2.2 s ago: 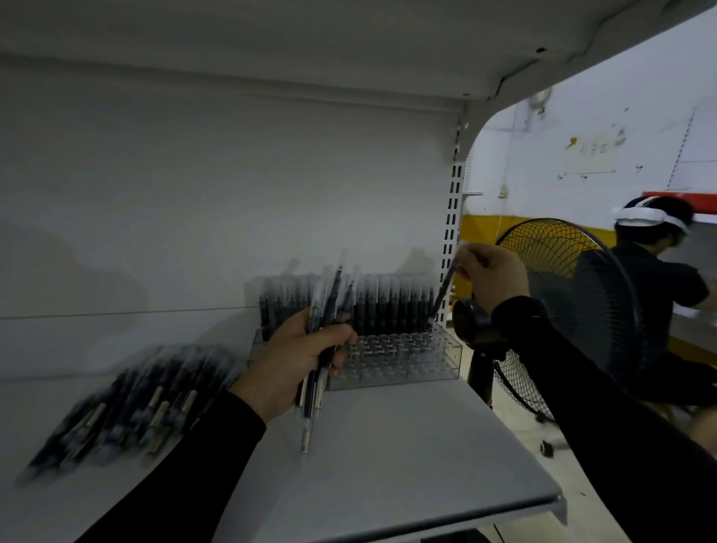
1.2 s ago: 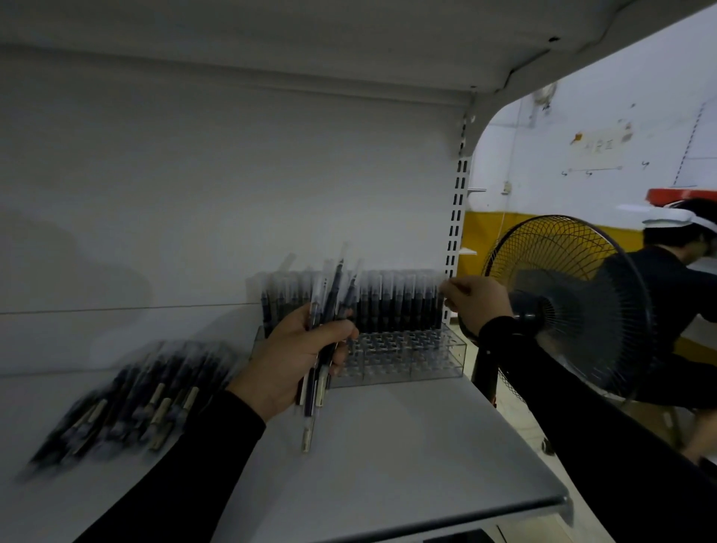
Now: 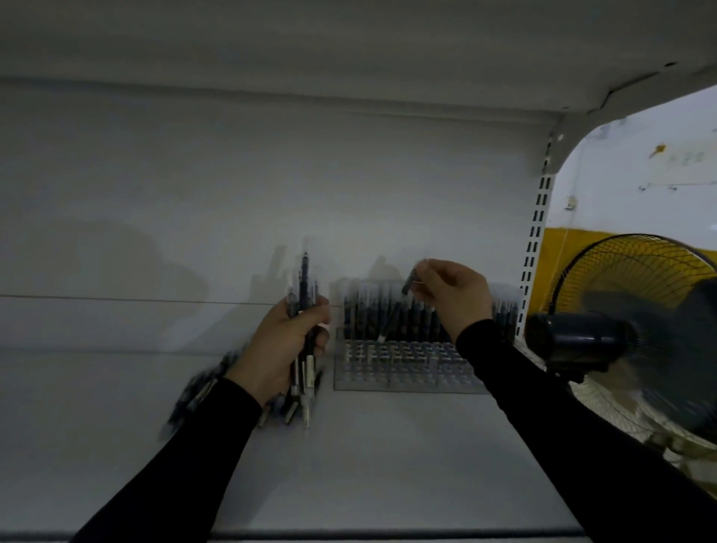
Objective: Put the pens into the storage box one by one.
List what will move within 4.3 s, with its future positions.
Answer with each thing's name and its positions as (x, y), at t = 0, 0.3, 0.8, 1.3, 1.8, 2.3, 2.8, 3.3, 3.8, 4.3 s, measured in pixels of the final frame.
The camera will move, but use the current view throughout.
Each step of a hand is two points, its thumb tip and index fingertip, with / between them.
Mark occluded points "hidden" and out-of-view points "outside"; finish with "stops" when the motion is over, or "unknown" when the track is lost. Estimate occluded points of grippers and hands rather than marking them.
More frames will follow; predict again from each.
bunch of black pens: (305, 341) (300, 341) (302, 342) (318, 351) (311, 353) (306, 350) (306, 349) (308, 350) (309, 351) (329, 355)
black pen with clear cap: (400, 302) (362, 298) (347, 327) (347, 326) (347, 325) (347, 325) (347, 325) (347, 325) (347, 325) hidden
black pen with clear cap: hidden hidden hidden (339, 328) (376, 285) (370, 301) (365, 301) (361, 317) (360, 326) hidden
left hand: (328, 307)/(330, 305) (323, 308)/(323, 309) (327, 310)/(327, 308) (349, 324)/(357, 320) (339, 319)/(345, 318) (332, 319)/(337, 316) (332, 322)/(337, 316) (333, 321)/(338, 317) (333, 323)/(340, 317) (367, 338)/(372, 337)
right hand: (424, 267)/(417, 270) (377, 266)/(373, 272) (354, 297)/(358, 316) (348, 289)/(355, 319) (411, 251)/(401, 259) (384, 263)/(378, 269) (378, 264)/(375, 267) (369, 286)/(367, 300) (366, 299)/(368, 314) (351, 301)/(348, 316)

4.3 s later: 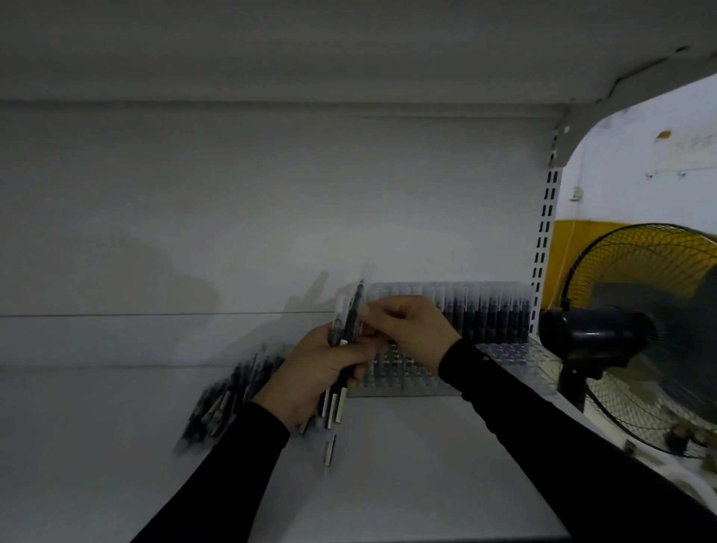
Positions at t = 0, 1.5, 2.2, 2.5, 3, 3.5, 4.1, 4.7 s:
bunch of black pens: (342, 363) (327, 357) (336, 356) (333, 358) (330, 357) (334, 357) (351, 360) (343, 356)
black pen with clear cap: (358, 336) (385, 330) hidden hidden hidden hidden hidden hidden
black pen with clear cap: hidden hidden (369, 348) (415, 292) (396, 313) (399, 328) hidden hidden
black pen with clear cap: hidden hidden hidden (354, 323) (351, 324) (357, 323) (381, 325) (417, 308)
left hand: (379, 343)/(384, 342) (352, 331)/(359, 325) (362, 335)/(374, 337) (358, 330)/(363, 333) (354, 328)/(361, 330) (359, 333)/(368, 332) (378, 338)/(390, 333) (361, 326)/(374, 331)
right hand: (361, 307)/(358, 322) (389, 297)/(390, 311) (390, 303)/(384, 311) (445, 247)/(437, 251) (401, 277)/(398, 275) (405, 301)/(406, 294) (395, 302)/(391, 311) (425, 277)/(427, 281)

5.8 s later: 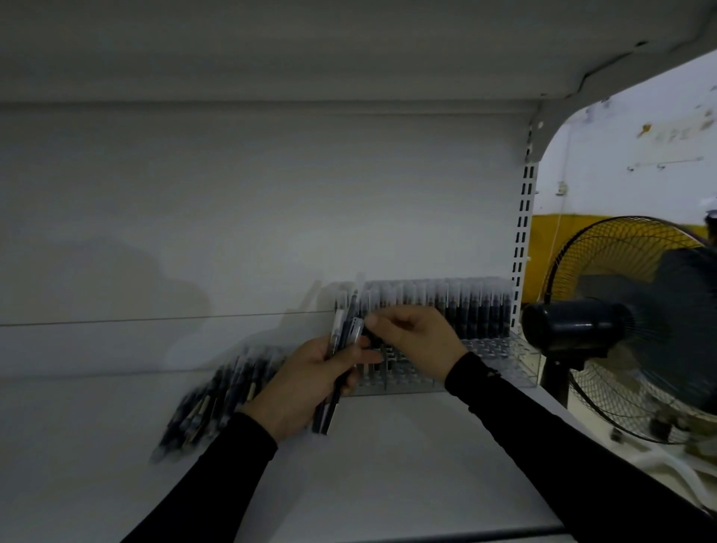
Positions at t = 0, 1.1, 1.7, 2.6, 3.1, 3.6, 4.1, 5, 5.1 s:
black pen with clear cap: (350, 353) (403, 316) (406, 325) hidden hidden hidden hidden hidden hidden
black pen with clear cap: hidden (351, 322) (356, 321) (430, 292) (416, 317) (414, 331) hidden hidden hidden
black pen with clear cap: hidden hidden hidden (345, 365) (344, 364) (350, 367) (386, 349) (429, 316) (426, 327)
left hand: (358, 344)/(374, 344) (347, 338)/(358, 334) (351, 342)/(360, 334) (354, 351)/(365, 343) (355, 352)/(356, 346) (364, 358)/(361, 347) (388, 353)/(388, 348) (399, 390)/(375, 349) (399, 389)/(374, 349)
right hand: (369, 319)/(363, 326) (406, 284)/(407, 285) (410, 296)/(409, 300) (452, 255)/(447, 259) (416, 284)/(417, 285) (418, 300)/(415, 308) (401, 312)/(395, 321) (430, 282)/(430, 297) (427, 294)/(426, 308)

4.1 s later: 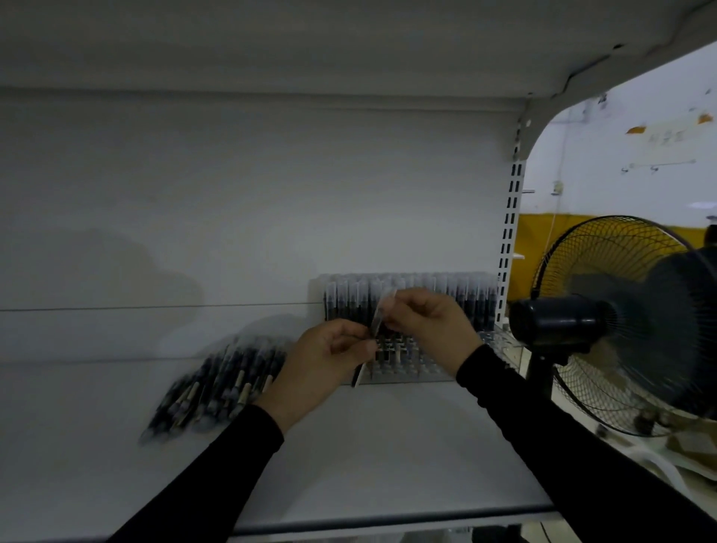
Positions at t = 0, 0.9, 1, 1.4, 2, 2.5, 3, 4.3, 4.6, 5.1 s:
pile of black pens: (218, 386) (218, 386) (218, 386) (218, 386) (218, 386) (185, 392) (191, 388) (239, 390) stops
bunch of black pens: hidden hidden hidden hidden hidden hidden (198, 366) (227, 341) (288, 341) (364, 321)
black pen with clear cap: (371, 339) (415, 309) (412, 320) (415, 323) hidden hidden hidden hidden hidden hidden
black pen with clear cap: hidden hidden hidden hidden hidden hidden hidden hidden (312, 349) (450, 298)
left hand: (372, 343)/(373, 338) (382, 378)/(362, 340) (382, 378)/(361, 340) (380, 378)/(364, 337) (223, 367)/(204, 346) (240, 370)/(209, 377) (202, 391)/(183, 383) (246, 341)/(251, 316) (308, 331)/(314, 311) (381, 326)/(374, 316)
right hand: (387, 303)/(380, 312) (417, 275)/(416, 290) (414, 287)/(413, 301) (421, 289)/(421, 299) (285, 370)/(296, 340) (217, 397)/(243, 354) (219, 398)/(241, 355) (268, 313)/(267, 342) (319, 310)/(317, 336) (465, 272)/(459, 273)

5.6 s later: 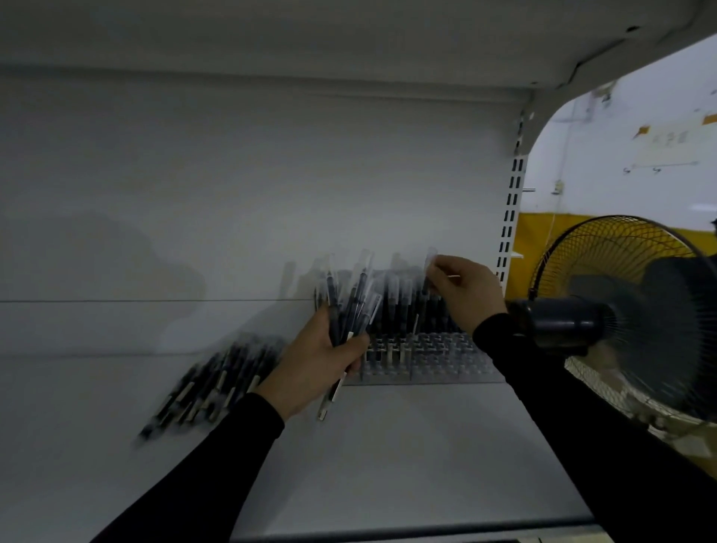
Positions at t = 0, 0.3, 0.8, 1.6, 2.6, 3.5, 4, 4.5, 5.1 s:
bunch of black pens: (348, 327) (350, 328) (360, 330) (359, 328) (359, 328) (394, 319) (389, 320) (385, 319) (391, 323)
black pen with clear cap: (423, 297) (416, 318) hidden hidden hidden hidden hidden hidden hidden
black pen with clear cap: hidden hidden hidden (447, 293) (428, 319) hidden hidden hidden hidden
black pen with clear cap: hidden hidden hidden hidden hidden (428, 326) (460, 290) (438, 316) hidden
left hand: (366, 332)/(364, 320) (369, 333)/(362, 326) (380, 341)/(378, 325) (378, 337)/(371, 333) (376, 345)/(363, 337) (411, 332)/(407, 321) (403, 335)/(400, 332) (400, 332)/(394, 325) (408, 342)/(410, 327)
right hand: (431, 267)/(429, 264) (416, 297)/(419, 291) (407, 301)/(404, 317) (468, 255)/(463, 259) (431, 289)/(429, 294) (454, 301)/(446, 310) (482, 249)/(478, 249) (444, 285)/(442, 289) (424, 306)/(420, 331)

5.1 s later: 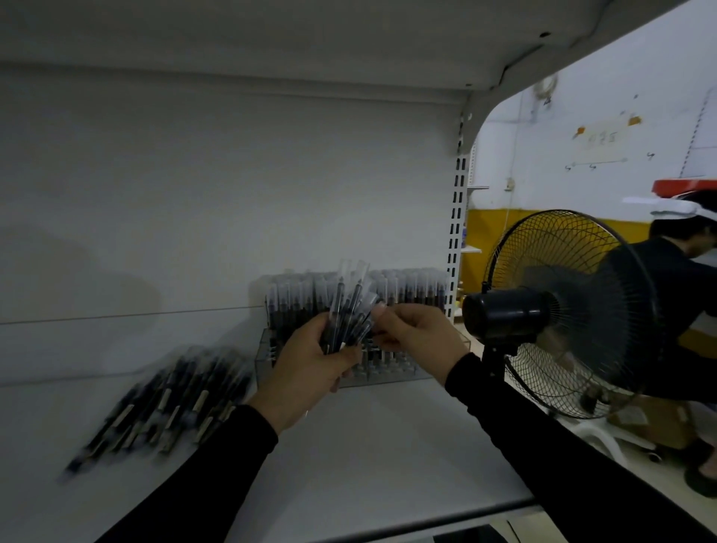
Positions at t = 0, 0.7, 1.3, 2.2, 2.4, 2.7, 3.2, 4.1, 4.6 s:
bunch of black pens: (343, 325) (341, 325) (344, 323) (341, 323) (341, 323) (340, 323) (341, 324) (347, 325) (363, 320)
black pen with clear cap: (363, 328) (419, 290) (401, 320) hidden hidden hidden hidden hidden hidden
black pen with clear cap: hidden hidden hidden (395, 305) (425, 288) (425, 294) (416, 316) hidden hidden
black pen with clear cap: hidden hidden hidden hidden hidden hidden hidden (369, 324) (411, 305)
left hand: (361, 343)/(361, 328) (355, 340)/(355, 338) (355, 342)/(358, 335) (354, 337)/(358, 336) (352, 337)/(352, 345) (347, 335)/(352, 338) (350, 338)/(351, 345) (356, 341)/(359, 342) (379, 337)/(376, 336)
right hand: (375, 306)/(374, 331) (432, 254)/(427, 266) (401, 299)/(404, 300) (422, 278)/(415, 280) (446, 255)/(440, 255) (434, 263)/(429, 264) (415, 286)/(419, 287) (420, 297)/(420, 310) (446, 275)/(436, 279)

